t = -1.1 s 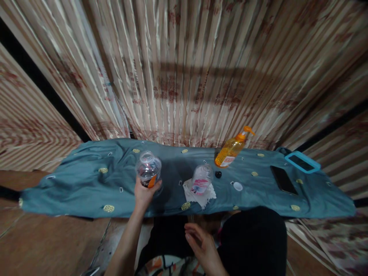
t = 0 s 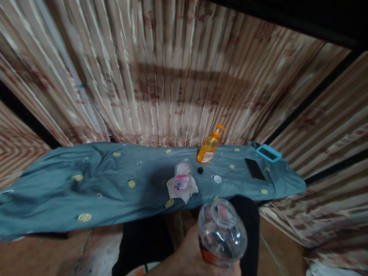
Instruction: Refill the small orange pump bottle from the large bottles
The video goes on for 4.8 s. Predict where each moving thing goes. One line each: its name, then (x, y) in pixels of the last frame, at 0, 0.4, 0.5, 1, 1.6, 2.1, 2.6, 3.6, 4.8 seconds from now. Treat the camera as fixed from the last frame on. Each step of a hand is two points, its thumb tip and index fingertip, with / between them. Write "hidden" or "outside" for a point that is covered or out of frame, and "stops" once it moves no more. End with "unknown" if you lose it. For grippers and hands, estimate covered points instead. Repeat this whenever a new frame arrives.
large clear bottle with orange and silver label: (221, 238) (230, 236) (231, 232) (236, 238) (240, 251) (243, 256) (236, 245) (217, 201) (213, 200)
left hand: outside/(225, 220) (192, 229)/(186, 195) (184, 208)/(174, 185) (188, 189)/(171, 172) (186, 189)/(176, 174) (186, 188)/(177, 177) (187, 188)/(175, 174) (191, 175)/(184, 163) (189, 180)/(185, 165)

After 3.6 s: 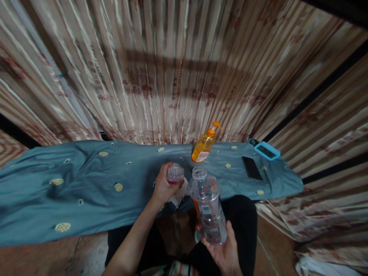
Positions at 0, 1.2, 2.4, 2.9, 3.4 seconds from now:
large clear bottle with orange and silver label: (209, 209) (205, 206) (217, 216) (218, 215) (219, 214)
right hand: (226, 220)/(211, 216) (225, 218)/(212, 209) (239, 252)/(229, 238) unknown

